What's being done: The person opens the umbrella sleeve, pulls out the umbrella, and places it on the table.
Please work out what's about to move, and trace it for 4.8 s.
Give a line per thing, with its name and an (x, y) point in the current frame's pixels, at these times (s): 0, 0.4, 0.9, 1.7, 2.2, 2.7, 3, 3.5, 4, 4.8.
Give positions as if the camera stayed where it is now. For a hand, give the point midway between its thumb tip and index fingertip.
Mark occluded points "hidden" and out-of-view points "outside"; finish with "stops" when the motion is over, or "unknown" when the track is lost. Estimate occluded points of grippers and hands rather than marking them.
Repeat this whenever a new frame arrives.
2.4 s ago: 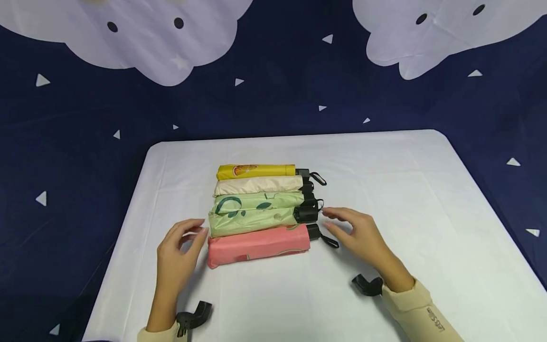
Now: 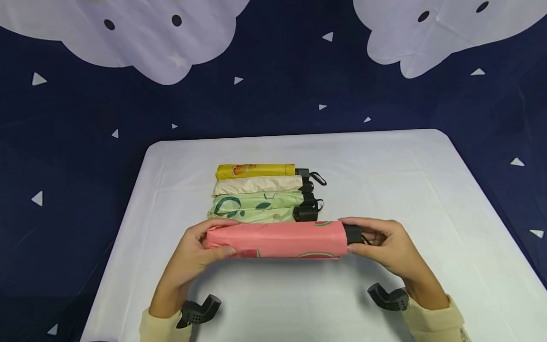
pink watermelon umbrella sleeve: (276, 240) (271, 242) (268, 244) (252, 250) (241, 251) (236, 252) (234, 253) (227, 254) (214, 257) (225, 267)
black and pink folded umbrella: (353, 234) (348, 236) (346, 236) (337, 243) (334, 243) (336, 244) (337, 244) (347, 245) (357, 246) (362, 258)
left hand: (237, 237) (231, 242) (228, 245) (213, 252) (202, 253) (193, 255) (190, 256) (181, 258) (173, 261) (189, 265)
right hand: (348, 236) (342, 238) (340, 238) (357, 241) (373, 241) (384, 240) (387, 241) (403, 241) (419, 246) (414, 254)

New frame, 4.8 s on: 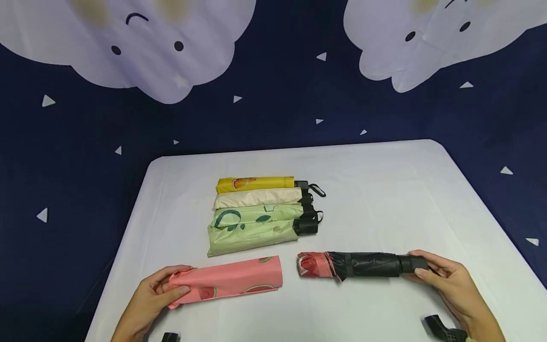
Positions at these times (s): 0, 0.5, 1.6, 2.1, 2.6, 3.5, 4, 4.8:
pink watermelon umbrella sleeve: (226, 280) (232, 280) (242, 277) stops
black and green folded umbrella with round handle: (306, 225) (306, 225) (306, 225) (306, 225) (306, 225) (307, 227) (307, 227) (323, 227)
left hand: (190, 279) (195, 277) (198, 271) (206, 233) (218, 238) (222, 242) (221, 242) (217, 238)
right hand: (415, 263) (409, 262) (403, 245) (331, 220) (318, 228) (314, 227) (315, 227) (333, 225)

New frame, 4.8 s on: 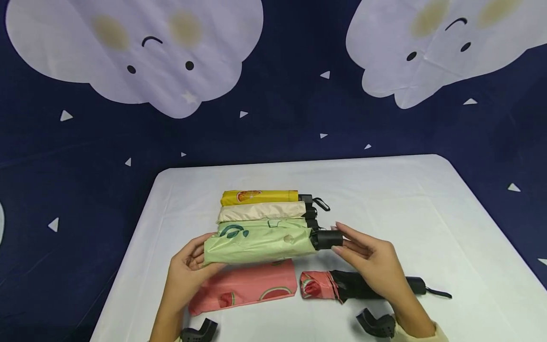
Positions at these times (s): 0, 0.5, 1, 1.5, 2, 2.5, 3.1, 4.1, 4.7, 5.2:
light green leaf-print umbrella sleeve: (260, 246) (269, 255) (270, 264) (270, 265) (267, 264) (262, 263) (257, 264) (245, 264) (241, 264) (233, 262)
black and green folded umbrella with round handle: (327, 239) (341, 252) (342, 260) (342, 261) (341, 260) (340, 259) (336, 258) (335, 258) (335, 258) (344, 255)
left hand: (220, 249) (230, 258) (237, 265) (238, 268) (233, 269) (229, 267) (224, 269) (210, 269) (206, 268) (196, 267)
right hand: (337, 237) (348, 252) (345, 259) (343, 259) (345, 258) (351, 258) (357, 257) (373, 254) (384, 254) (399, 251)

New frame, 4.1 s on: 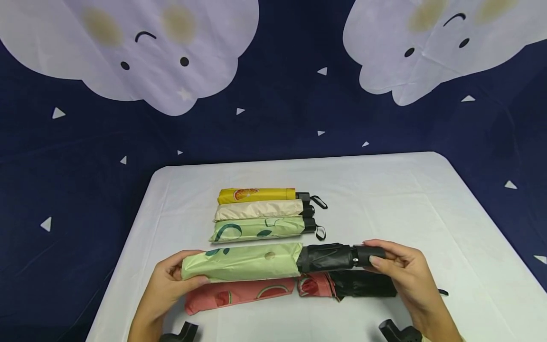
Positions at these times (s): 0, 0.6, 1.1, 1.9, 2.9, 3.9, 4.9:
light green leaf-print umbrella sleeve: (242, 263) (237, 263) (230, 261) (229, 251) (247, 264) (245, 257) (245, 257)
black and green folded umbrella with round handle: (332, 257) (332, 257) (341, 254) (359, 252) (353, 258) (347, 259) (347, 259)
left hand: (206, 269) (203, 268) (192, 267) (196, 257) (219, 268) (206, 247) (215, 222)
right hand: (370, 252) (381, 252) (396, 250) (419, 250) (402, 255) (417, 242) (325, 218)

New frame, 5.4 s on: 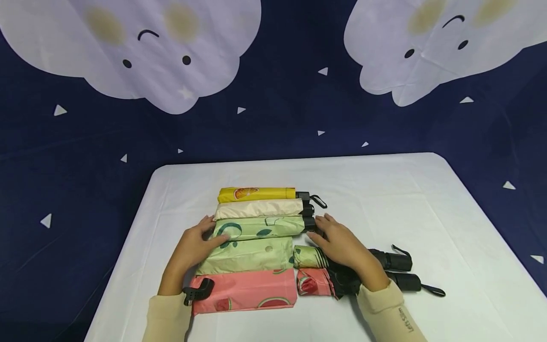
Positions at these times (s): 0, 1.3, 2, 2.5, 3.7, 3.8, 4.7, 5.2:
light green avocado-print umbrella sleeve: (258, 227) (257, 222) (270, 215) (280, 233) (277, 230) (275, 230) (263, 227) (247, 226)
black and green folded umbrella with square handle: (309, 223) (310, 218) (334, 210) (345, 232) (344, 229) (344, 228) (337, 227) (329, 225)
left hand: (223, 228) (223, 221) (227, 213) (240, 231) (236, 229) (235, 228) (225, 225) (211, 224)
right hand: (313, 226) (314, 219) (338, 208) (340, 232) (341, 229) (342, 229) (351, 224) (356, 222)

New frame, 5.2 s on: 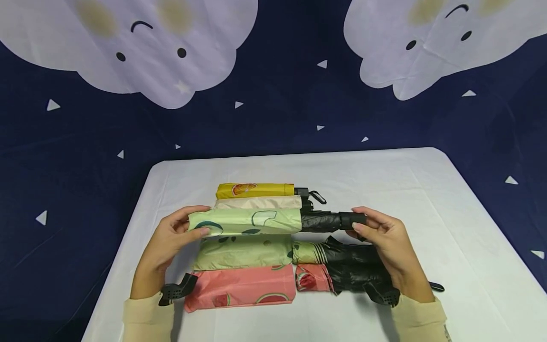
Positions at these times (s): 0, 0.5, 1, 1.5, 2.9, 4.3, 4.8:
light green avocado-print umbrella sleeve: (245, 222) (244, 220) (236, 220) (231, 220) (243, 227) stops
black and green folded umbrella with square handle: (327, 221) (330, 219) (331, 217) (340, 218) (348, 230) (348, 234) (348, 234)
left hand: (208, 221) (207, 220) (200, 220) (196, 220) (214, 223) (210, 216) (211, 191)
right hand: (355, 218) (367, 215) (380, 216) (393, 217) (399, 225) (399, 226) (355, 193)

